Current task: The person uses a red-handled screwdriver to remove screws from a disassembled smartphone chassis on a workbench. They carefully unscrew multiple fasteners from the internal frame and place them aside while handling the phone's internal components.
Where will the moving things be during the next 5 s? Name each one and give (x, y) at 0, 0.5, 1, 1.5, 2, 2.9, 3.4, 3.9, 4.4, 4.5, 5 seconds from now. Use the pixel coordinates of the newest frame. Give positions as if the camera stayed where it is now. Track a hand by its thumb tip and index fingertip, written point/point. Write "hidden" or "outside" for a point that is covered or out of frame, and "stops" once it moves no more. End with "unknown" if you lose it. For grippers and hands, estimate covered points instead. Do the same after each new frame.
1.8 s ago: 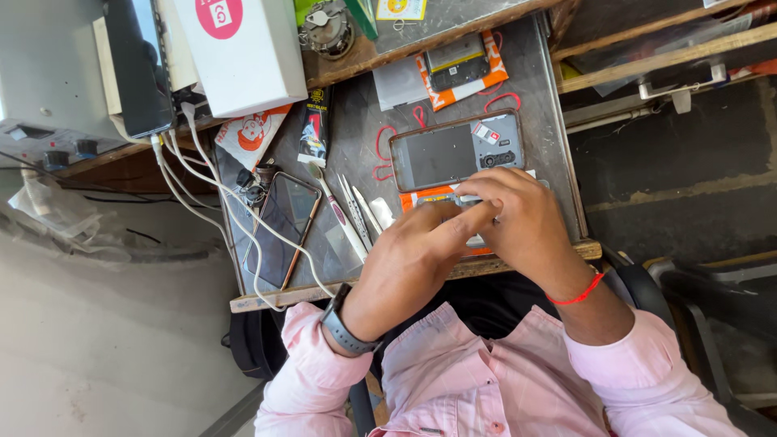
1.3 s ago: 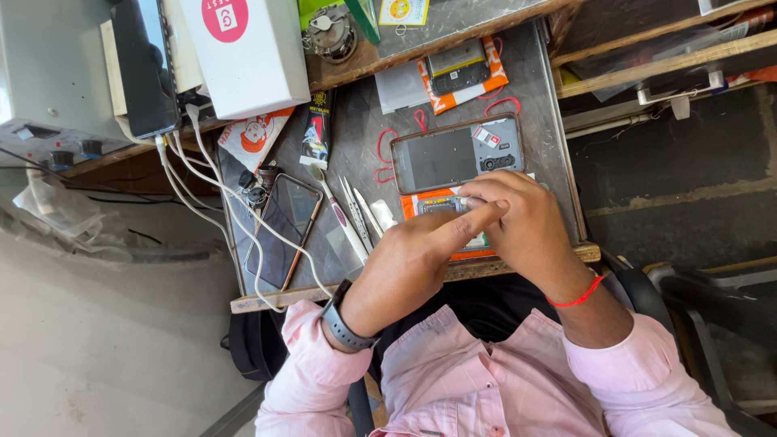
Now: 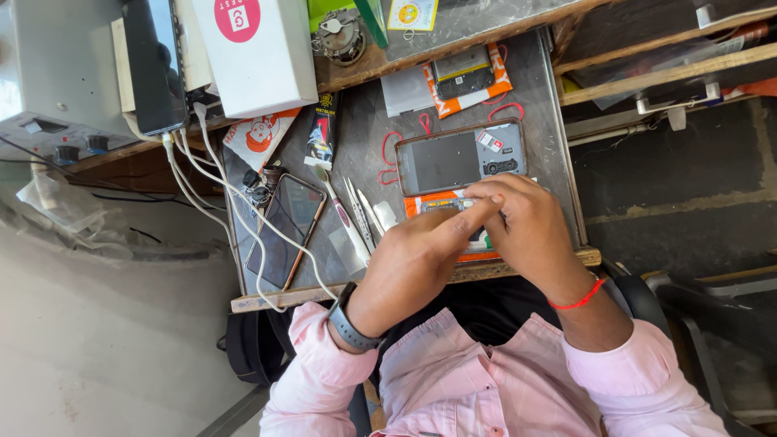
red-handled screwdriver: hidden hidden (426, 190) (426, 188) (429, 192) (421, 196) (424, 207) (427, 218) stops
left hand: (458, 247)/(487, 197) (451, 237)/(488, 194) (435, 192)/(420, 145) (435, 192)/(414, 142) (437, 194)/(421, 147) (428, 203)/(399, 147) (434, 214)/(403, 165) (441, 221)/(417, 188) (448, 224)/(424, 201) (448, 224)/(424, 201) (447, 222)/(427, 195)
right hand: (481, 202)/(470, 191) (487, 197)/(473, 184) (500, 188)/(487, 176) (495, 187)/(486, 178) (486, 192)/(481, 182) (473, 213)/(471, 195) (477, 203)/(472, 192) stops

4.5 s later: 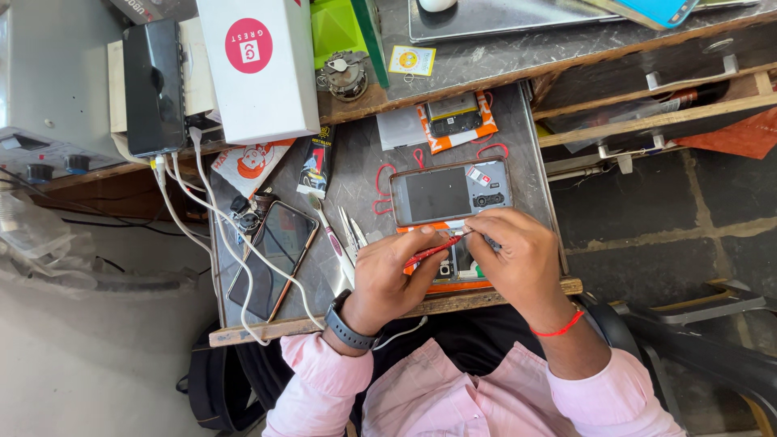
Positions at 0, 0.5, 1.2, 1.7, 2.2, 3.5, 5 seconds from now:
red-handled screwdriver: (431, 251) (430, 249) (424, 240) (411, 291) (443, 284) hidden (418, 279)
left hand: (447, 252)/(429, 230) (445, 250)/(430, 225) (439, 249)/(416, 196) (425, 294)/(414, 252) (450, 291)/(451, 257) (446, 288)/(478, 249) (440, 290)/(419, 265)
right hand: (473, 232)/(471, 219) (471, 231)/(469, 222) (466, 242)/(462, 233) (461, 236)/(462, 229) (464, 236)/(464, 229) (466, 240)/(465, 230) (462, 239)/(464, 236)

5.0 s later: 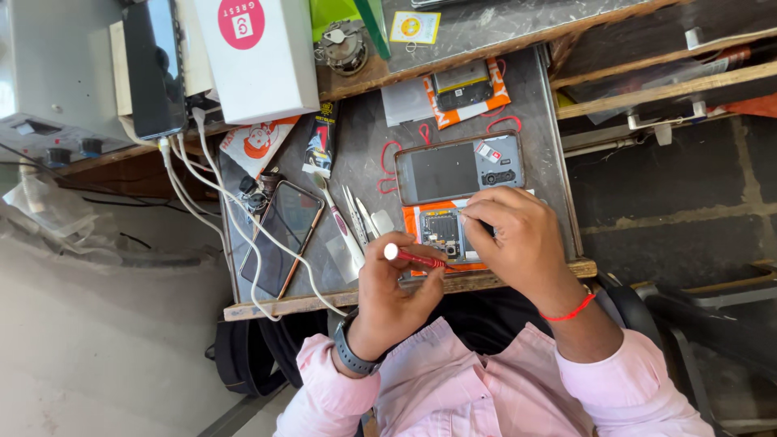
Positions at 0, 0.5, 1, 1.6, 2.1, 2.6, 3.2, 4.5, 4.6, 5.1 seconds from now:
red-handled screwdriver: (419, 259) (427, 256) (437, 260) hidden hidden hidden (427, 240) (435, 241) (435, 240) (424, 232)
left hand: (442, 269)/(420, 244) (441, 262)/(431, 242) (448, 262)/(440, 247) (455, 273)/(471, 253) (466, 283)/(497, 267) (460, 270)/(482, 249) (435, 243)/(412, 235) (451, 244)/(416, 239) (450, 243)/(417, 236) (444, 231)/(411, 215)

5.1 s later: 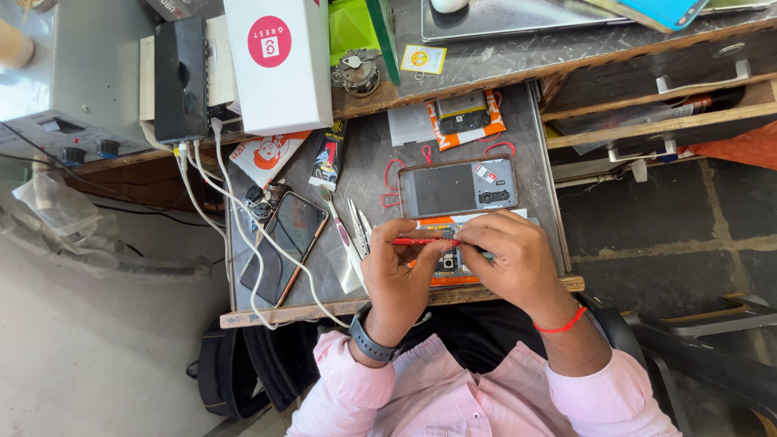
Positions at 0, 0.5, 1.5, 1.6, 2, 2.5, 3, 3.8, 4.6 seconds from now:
red-handled screwdriver: (425, 242) (404, 275) hidden hidden hidden hidden hidden (413, 271) (423, 263)
left hand: (443, 242)/(413, 225) (423, 277)/(401, 263) (424, 287)/(422, 265) (422, 285)/(429, 263) (421, 290)/(441, 266) (423, 291)/(438, 263) (425, 293)/(436, 264) (414, 279)/(422, 243) (435, 264)/(410, 252)

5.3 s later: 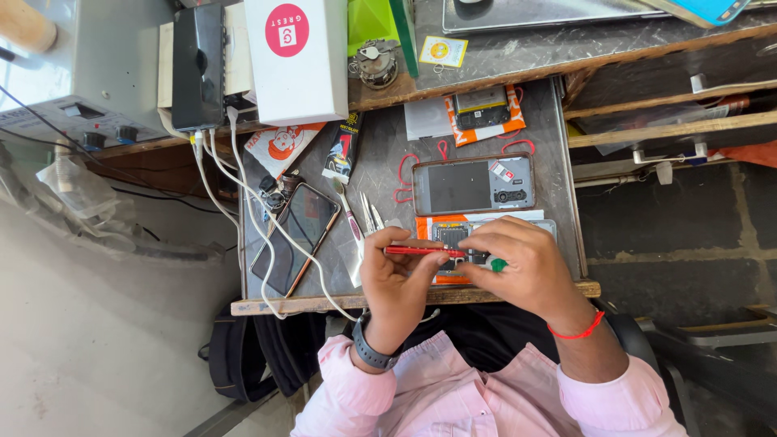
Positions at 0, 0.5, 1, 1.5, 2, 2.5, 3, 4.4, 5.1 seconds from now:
red-handled screwdriver: (425, 251) (424, 269) (429, 268) (433, 265) hidden hidden hidden hidden hidden
left hand: (439, 255)/(408, 234) (444, 268)/(420, 257) (446, 266)/(426, 255) (448, 268)/(429, 252) (448, 273)/(459, 252) (447, 274)/(464, 242) (449, 268)/(470, 235) (450, 265)/(462, 231) (447, 268)/(468, 237)
right hand: (461, 268)/(464, 243) (469, 250)/(462, 230) (469, 247)/(461, 230) (469, 248)/(461, 231) (468, 248)/(461, 231) (471, 246)/(461, 232) (474, 246)/(463, 230) (482, 245)/(464, 229) (485, 243)/(463, 229)

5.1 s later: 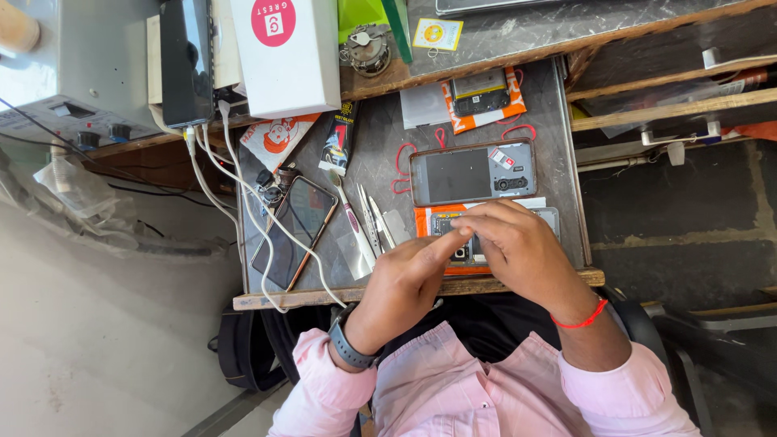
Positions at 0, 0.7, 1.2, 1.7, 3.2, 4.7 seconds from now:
red-handled screwdriver: hidden (434, 250) (442, 171) (449, 162) (426, 167) (461, 236)
left hand: (445, 262)/(463, 230) (448, 250)/(454, 205) (453, 175)/(445, 143) (449, 167)/(448, 151) (424, 171)/(422, 156) (447, 243)/(428, 240)
right hand: (484, 235)/(461, 221) (529, 215)/(501, 194) (544, 213)/(521, 198) (546, 213)/(522, 198) (542, 214)/(518, 198) (503, 233)/(504, 218)

